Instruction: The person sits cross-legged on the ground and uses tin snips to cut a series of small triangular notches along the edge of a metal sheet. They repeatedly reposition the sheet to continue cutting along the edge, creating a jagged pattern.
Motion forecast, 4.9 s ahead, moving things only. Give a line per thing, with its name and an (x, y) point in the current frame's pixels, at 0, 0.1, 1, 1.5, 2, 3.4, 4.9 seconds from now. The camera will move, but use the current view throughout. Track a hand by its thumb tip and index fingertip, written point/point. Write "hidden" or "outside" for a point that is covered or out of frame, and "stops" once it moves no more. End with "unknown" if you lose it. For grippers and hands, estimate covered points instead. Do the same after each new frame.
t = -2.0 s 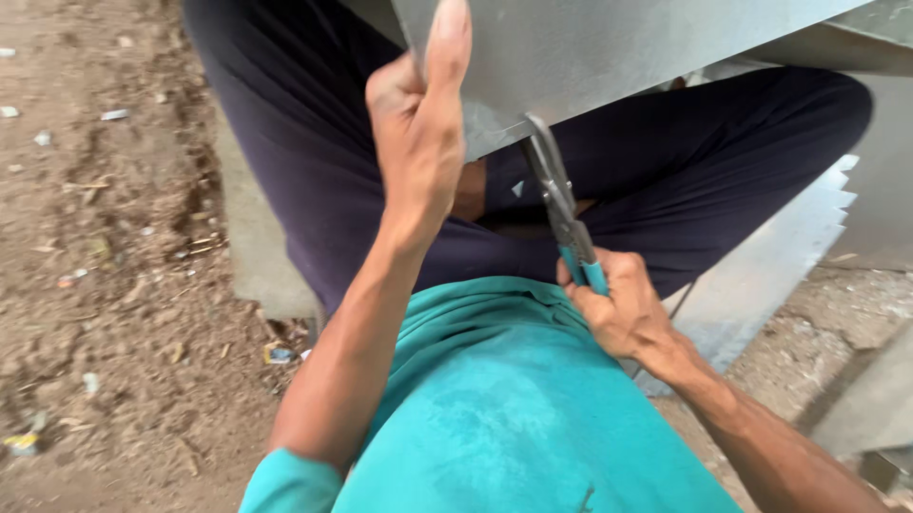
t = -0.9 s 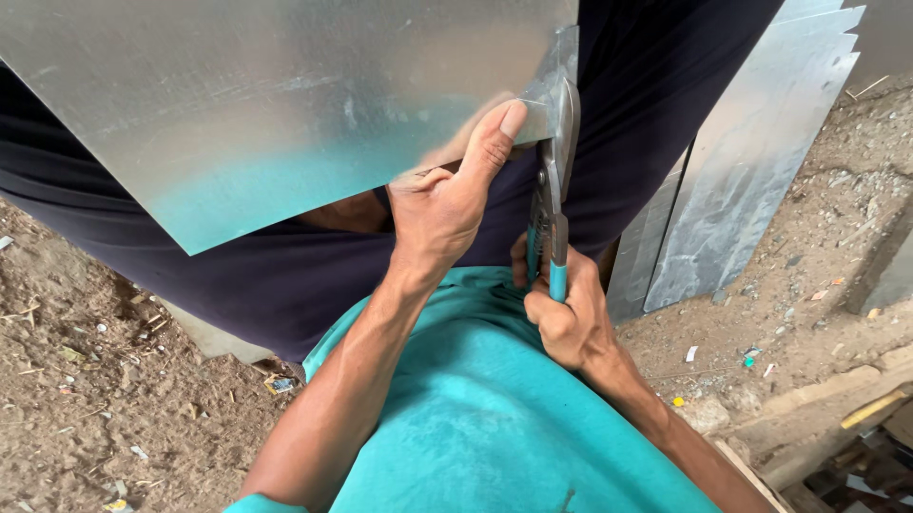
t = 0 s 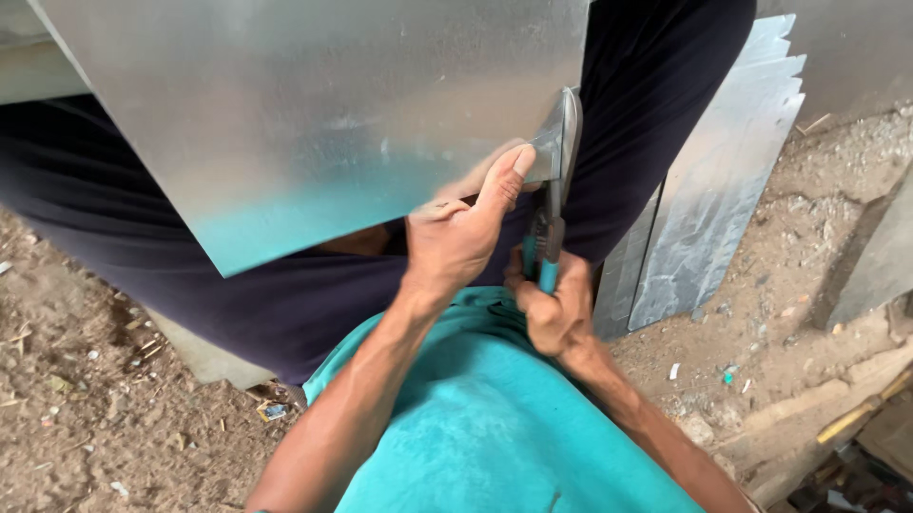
tin snips with teal handles: (553, 200) (558, 200) (503, 186) (528, 154) (498, 206) (590, 208) (468, 251)
galvanized metal sheet: (321, 100) (285, 90) (420, 12) (429, 2) (434, 32) (371, 48) (561, 81)
left hand: (513, 165)/(510, 144) (470, 160)/(469, 145) (330, 227)/(257, 158) (332, 237)/(269, 168) (384, 198)/(335, 147) (588, 139)/(580, 131) (391, 217)/(359, 203)
right hand: (532, 275)/(524, 268) (564, 267)/(573, 254) (572, 275)/(521, 226) (611, 222)/(606, 208) (547, 316)/(511, 255) (575, 290)/(558, 271) (518, 342)/(490, 308)

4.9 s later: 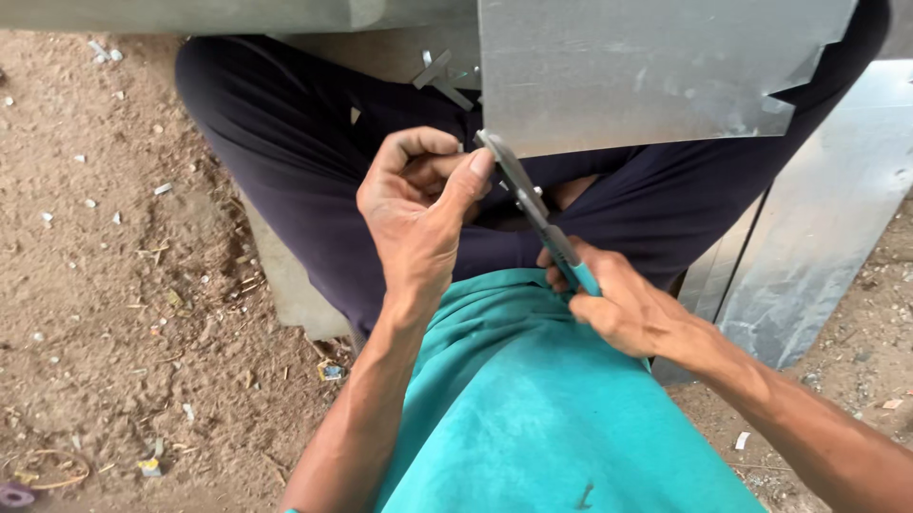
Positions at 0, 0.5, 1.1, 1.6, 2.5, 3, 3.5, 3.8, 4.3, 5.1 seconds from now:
tin snips with teal handles: (539, 217) (591, 238) (640, 191) (616, 198) (536, 168) (544, 172) (602, 186) (581, 166) (575, 154) (597, 169)
galvanized metal sheet: (649, 64) outside outside (817, 162) stops
galvanized metal sheet: hidden outside outside outside outside outside (393, 37) (384, 51) (366, 52) (302, 27)
left hand: (480, 157)/(451, 143) (647, 107)/outside (818, 418)/(802, 380) unknown
right hand: (581, 310)/(554, 278) (606, 302)/(606, 303) (615, 276)/(600, 270) (599, 279)/(581, 272) (554, 273)/(530, 235) (574, 256)/(562, 254) (594, 289)/(575, 235) (564, 269)/(547, 204) (561, 252)/(545, 223) (583, 253)/(578, 253)

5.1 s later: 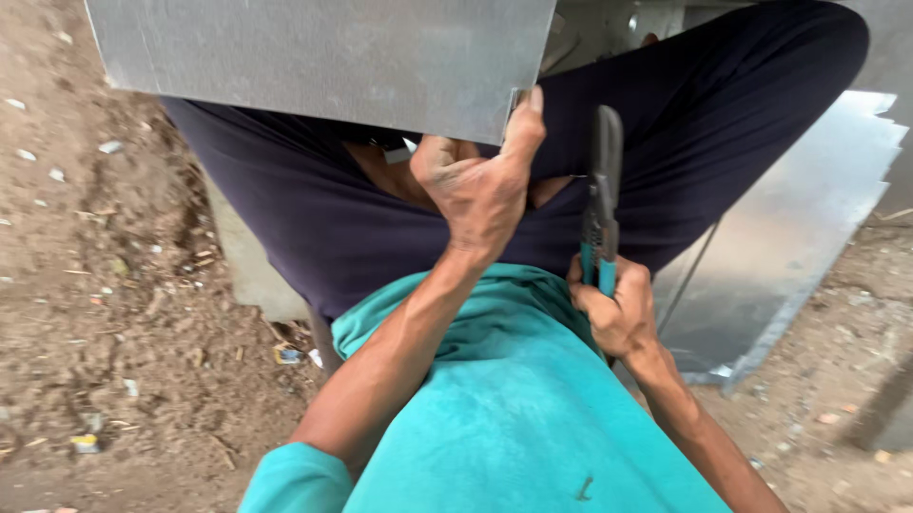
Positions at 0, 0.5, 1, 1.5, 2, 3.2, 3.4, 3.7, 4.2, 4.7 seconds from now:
tin snips with teal handles: (602, 207) (616, 204) (626, 176) (636, 160) (594, 218) (644, 221) (608, 235) (499, 220) (523, 211) (618, 207)
galvanized metal sheet: (321, 57) (289, 31) (448, 26) (451, 45) (426, 47) (460, 60) (491, 52) (563, 43) (578, 54) outside
left hand: (530, 110)/(518, 118) (485, 128)/(470, 101) (641, 97)/(627, 82) (639, 89)/(628, 86) (374, 134)/(364, 111) (517, 164)/(486, 142) (311, 144)/(302, 112) (398, 186)/(389, 158) (387, 190)/(358, 182) (588, 97)/(583, 70)
right hand: (582, 289)/(576, 287) (594, 290)/(574, 269) (593, 269)/(573, 234) (596, 248)/(583, 245) (628, 313)/(588, 265) (658, 305)/(635, 266) (639, 323)/(613, 277) (548, 314)/(517, 273) (580, 273)/(568, 269) (613, 289)/(610, 283)

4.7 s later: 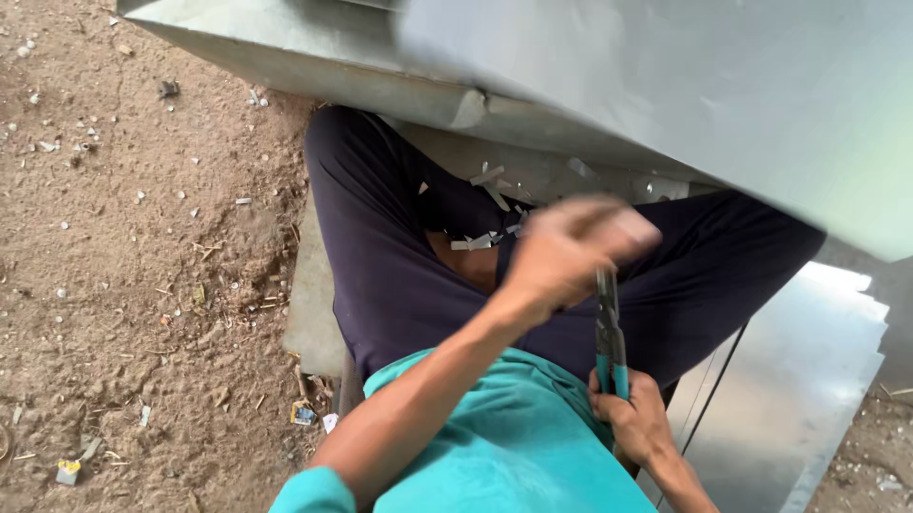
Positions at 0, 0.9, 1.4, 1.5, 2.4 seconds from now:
tin snips with teal handles: (609, 328) (599, 293) (600, 285) (601, 282) (625, 339)
galvanized metal sheet: (699, 86) (623, 167) (603, 185) (613, 182) (609, 168)
left hand: (618, 224)/(611, 210) (485, 243)/(483, 233) (482, 233)/(438, 242) (482, 234)/(439, 238) (622, 186)/(633, 196)
right hand: (597, 399)/(593, 394) (647, 364)/(613, 326) (656, 341)/(651, 333) (662, 330)/(666, 335) (633, 404)/(624, 404)

